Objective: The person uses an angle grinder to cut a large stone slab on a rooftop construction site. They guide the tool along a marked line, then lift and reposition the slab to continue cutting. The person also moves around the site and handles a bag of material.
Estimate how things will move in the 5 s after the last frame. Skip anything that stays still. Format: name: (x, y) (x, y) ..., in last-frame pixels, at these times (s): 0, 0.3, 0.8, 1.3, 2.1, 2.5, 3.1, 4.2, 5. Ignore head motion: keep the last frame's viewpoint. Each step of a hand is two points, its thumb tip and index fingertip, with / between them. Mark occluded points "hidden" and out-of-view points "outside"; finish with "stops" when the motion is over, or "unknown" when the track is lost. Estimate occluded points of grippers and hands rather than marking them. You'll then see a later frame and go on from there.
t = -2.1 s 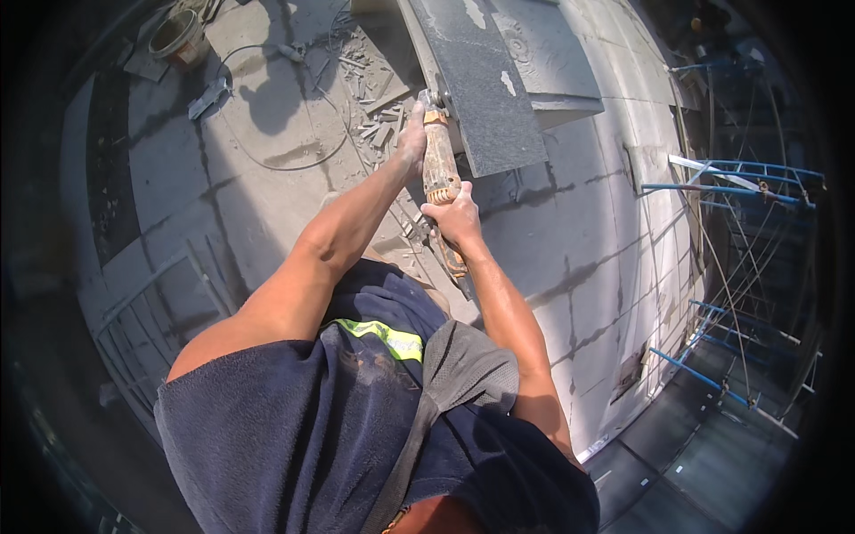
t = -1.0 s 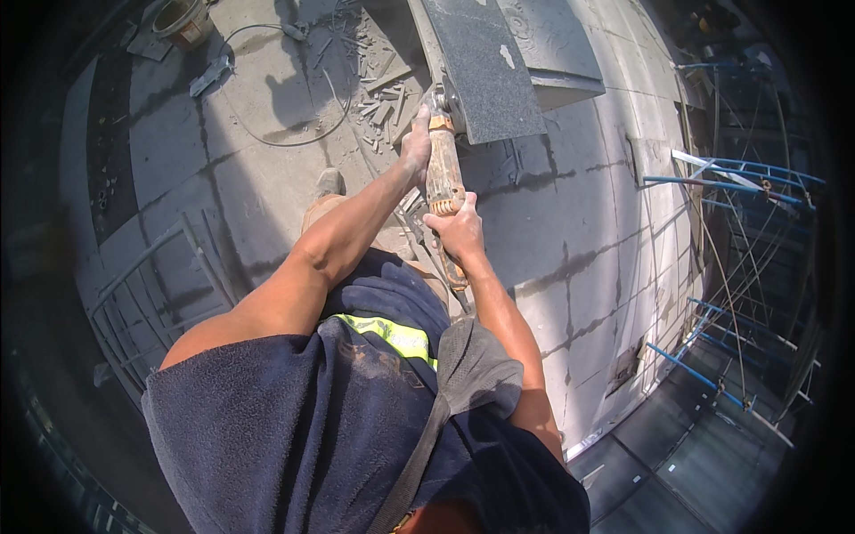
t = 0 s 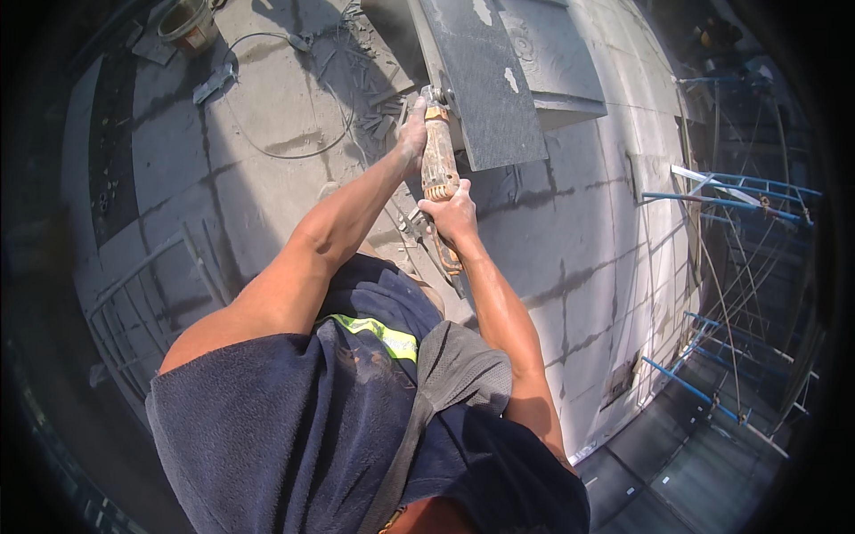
dusty orange angle grinder: (440, 168) (442, 185) (446, 198) (445, 198) (446, 199) (449, 206) (443, 177) (441, 163) (442, 175)
left hand: (421, 98)/(442, 117) (424, 114)/(446, 131) (425, 126)/(449, 145) (427, 127)/(451, 146) (424, 126)/(450, 147) (429, 133)/(453, 154) (424, 106)/(448, 126) (423, 95)/(445, 116) (425, 105)/(449, 126)
right hand: (423, 202)/(454, 189) (426, 221)/(456, 210) (429, 234)/(459, 223) (428, 235)/(458, 222) (427, 236)/(459, 222) (431, 244)/(461, 230) (427, 214)/(455, 201) (424, 199)/(454, 186) (427, 210)/(454, 199)

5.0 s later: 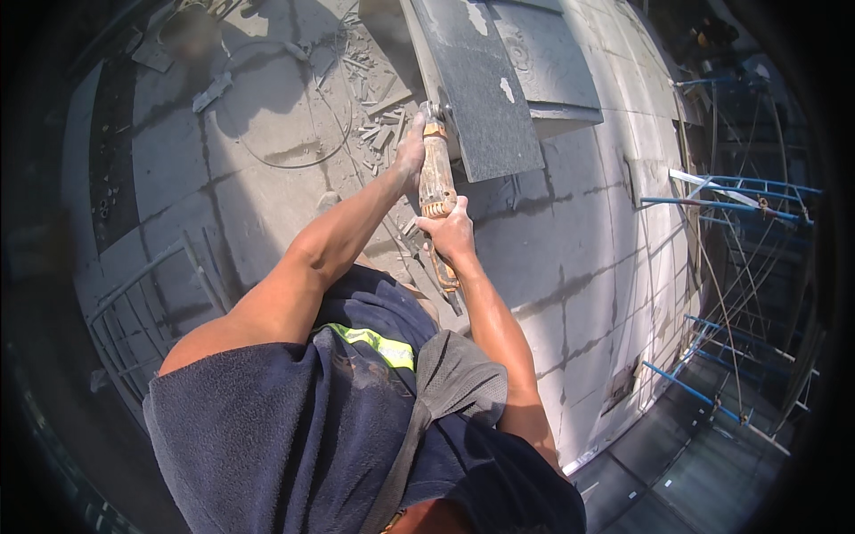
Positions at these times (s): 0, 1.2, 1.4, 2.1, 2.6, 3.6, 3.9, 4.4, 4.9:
dusty orange angle grinder: (437, 183) (437, 175) (437, 184) (437, 179) (439, 189) (436, 182) (441, 199) (437, 186) (442, 207)
left hand: (419, 114)/(443, 134) (419, 106)/(441, 126) (419, 114)/(443, 133) (419, 110)/(442, 129) (423, 118)/(442, 137) (420, 112)/(440, 132) (422, 126)/(444, 146) (422, 115)/(440, 132) (425, 135)/(445, 156)
right hand: (423, 219)/(449, 206) (421, 210)/(448, 197) (420, 221)/(449, 208) (420, 214)/(448, 200) (424, 226)/(452, 213) (419, 218)/(447, 205) (424, 237)/(454, 222) (419, 221)/(448, 210) (427, 244)/(455, 231)

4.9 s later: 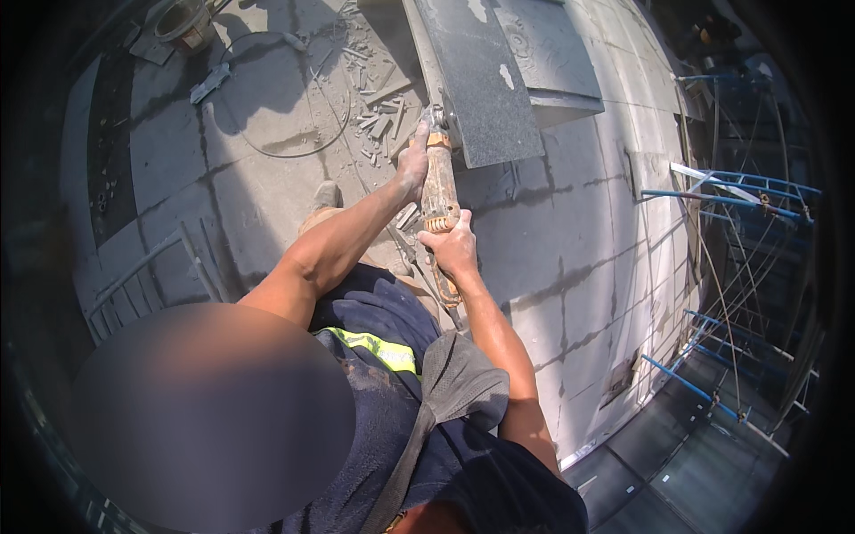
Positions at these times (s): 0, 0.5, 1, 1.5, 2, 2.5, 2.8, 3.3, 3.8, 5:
dusty orange angle grinder: (440, 195) (438, 179) (438, 189) (439, 198) (439, 186) (440, 199) (439, 186) (440, 200) (441, 210) (441, 212)
left hand: (422, 123)/(443, 144) (422, 106)/(441, 126) (420, 116)/(441, 137) (420, 125)/(442, 147) (420, 115)/(443, 135) (422, 129)/(444, 149) (421, 113)/(443, 133) (420, 128)/(443, 148) (421, 137)/(445, 158) (418, 137)/(441, 157)
right hand: (424, 232)/(453, 219) (420, 214)/(449, 202) (420, 225)/(449, 213) (422, 235)/(453, 221) (420, 221)/(450, 209) (424, 237)/(455, 223) (422, 222)/(452, 210) (423, 237)/(455, 222) (425, 248)/(456, 232) (426, 250)/(456, 234)

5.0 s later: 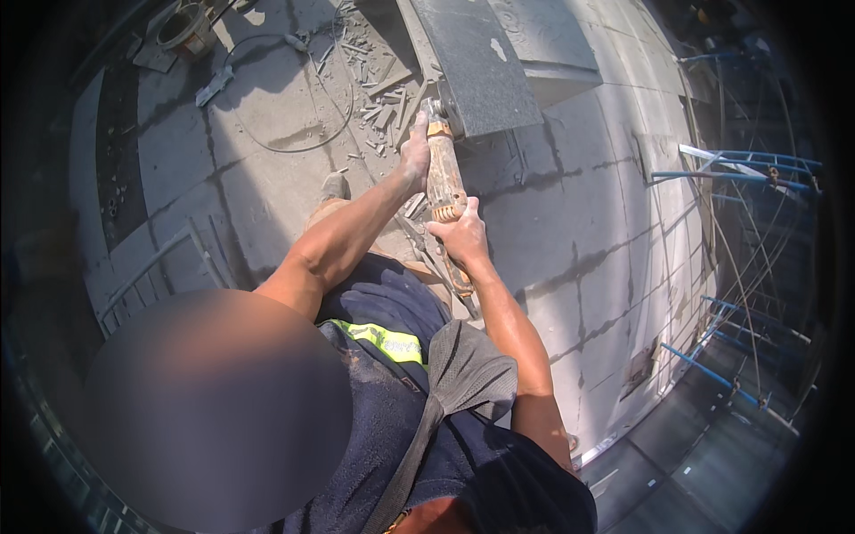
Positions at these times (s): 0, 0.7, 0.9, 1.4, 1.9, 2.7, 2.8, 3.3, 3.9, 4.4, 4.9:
dusty orange angle grinder: (446, 186) (443, 165) (441, 156) (446, 178) (442, 160) (445, 180) (444, 177) (439, 152) (440, 172) (438, 158) (441, 179)
left hand: (419, 113)/(444, 132) (417, 96)/(443, 114) (415, 89)/(441, 107) (420, 107)/(444, 125) (414, 93)/(442, 111) (411, 113)/(444, 129) (411, 110)/(443, 127) (402, 92)/(437, 106) (404, 105)/(442, 121) (404, 98)/(439, 110) (406, 114)/(442, 127)
right hand: (432, 223)/(462, 207) (430, 201)/(459, 186) (429, 193)/(458, 177) (429, 215)/(460, 199) (430, 197)/(459, 180) (433, 220)/(463, 201) (431, 216)/(461, 198) (425, 188)/(455, 174) (427, 209)/(456, 193) (425, 195)/(453, 180) (428, 217)/(458, 198)

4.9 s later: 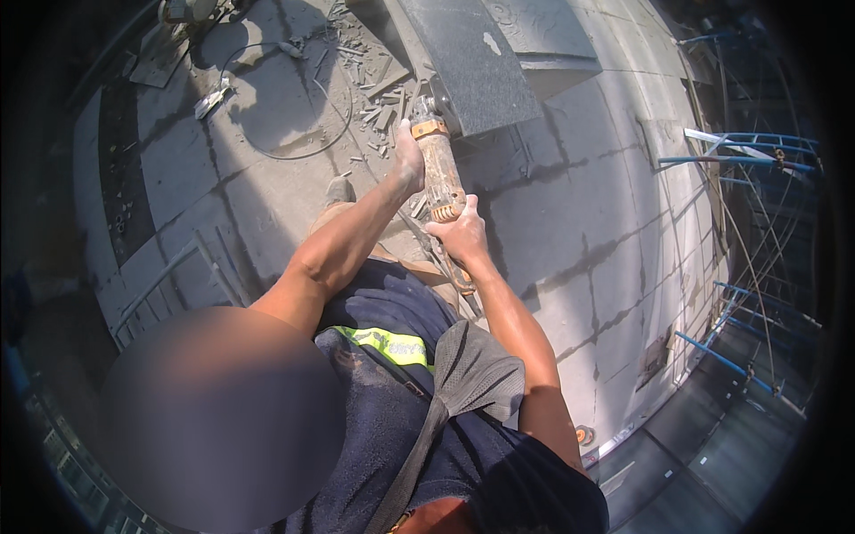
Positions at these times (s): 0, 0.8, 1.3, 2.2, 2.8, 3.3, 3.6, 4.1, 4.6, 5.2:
dusty orange angle grinder: (444, 184) (444, 162) (448, 182) (450, 189) (442, 162) (450, 185) (446, 172) (444, 170) (451, 187) (455, 196)
right hand: (431, 224)/(462, 202) (431, 203)/(462, 184) (437, 222)/(467, 201) (439, 230)/(469, 209) (434, 204)/(463, 180) (442, 228)/(471, 202) (438, 213)/(466, 190) (436, 211)/(464, 187) (442, 230)/(472, 205) (446, 238)/(474, 214)

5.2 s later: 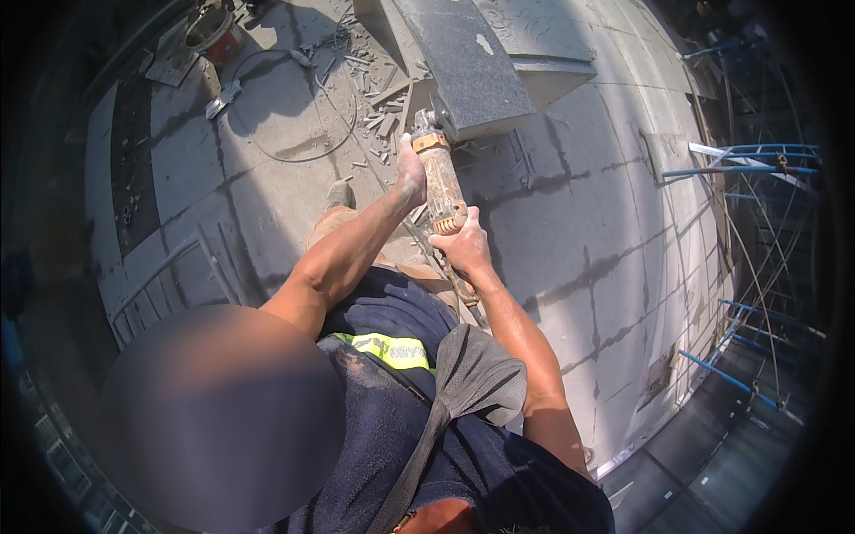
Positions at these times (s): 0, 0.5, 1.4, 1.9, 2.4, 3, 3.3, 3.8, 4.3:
dusty orange angle grinder: (445, 196) (444, 192) (437, 164) (444, 181) (439, 164) (446, 180) (448, 187) (446, 181) (442, 162)
left hand: (405, 133)/(440, 144) (404, 127)/(440, 140) (401, 106)/(434, 115) (407, 120)/(441, 131) (403, 106)/(436, 116) (407, 119)/(441, 129) (410, 126)/(443, 135) (408, 122)/(441, 131) (405, 105)/(437, 114)
right hand: (435, 237)/(465, 215) (433, 231)/(462, 210) (427, 201)/(454, 182) (431, 220)/(461, 202) (428, 203)/(457, 184) (434, 220)/(464, 201) (436, 228)/(467, 206) (435, 220)/(465, 200) (432, 200)/(459, 183)

